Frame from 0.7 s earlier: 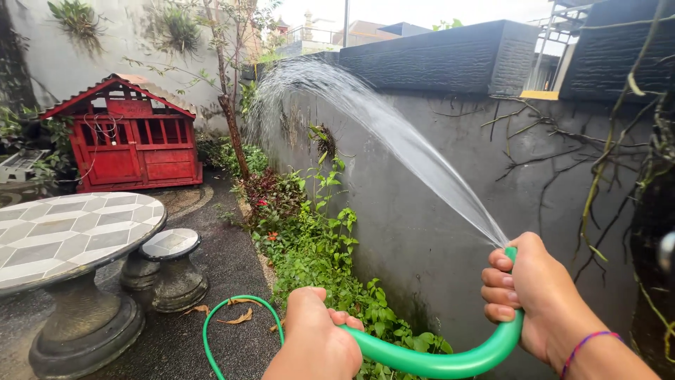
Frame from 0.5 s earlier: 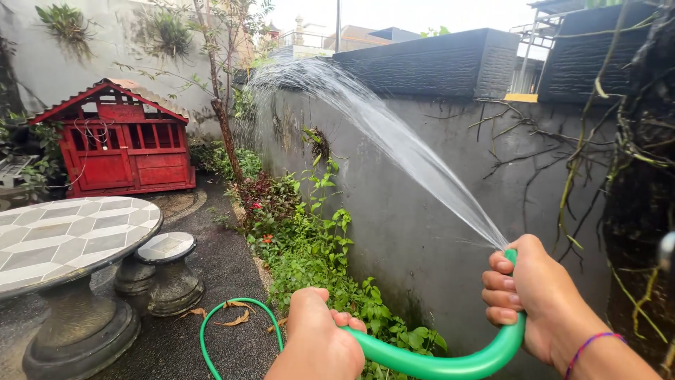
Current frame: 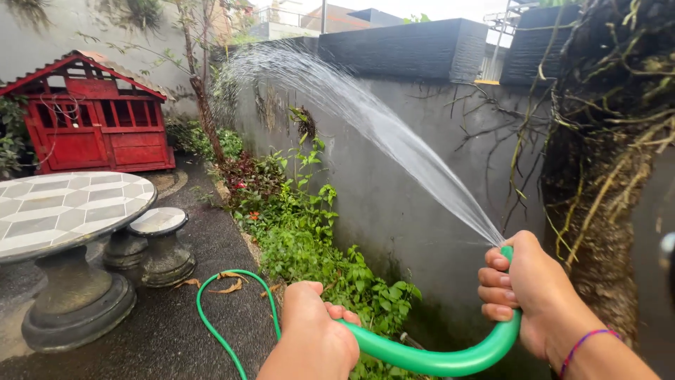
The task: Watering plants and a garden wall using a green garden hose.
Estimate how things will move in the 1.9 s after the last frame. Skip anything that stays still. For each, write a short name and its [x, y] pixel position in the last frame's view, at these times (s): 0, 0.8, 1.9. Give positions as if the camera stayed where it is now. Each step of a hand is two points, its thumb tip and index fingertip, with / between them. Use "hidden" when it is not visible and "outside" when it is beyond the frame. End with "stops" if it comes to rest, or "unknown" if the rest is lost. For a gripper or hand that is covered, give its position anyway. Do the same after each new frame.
green garden hose: [441, 364] outside hidden
left hand: [315, 288]/[316, 298] [357, 327]/[362, 335] outside
right hand: [503, 252]/[509, 267] [617, 338]/[633, 369] unknown

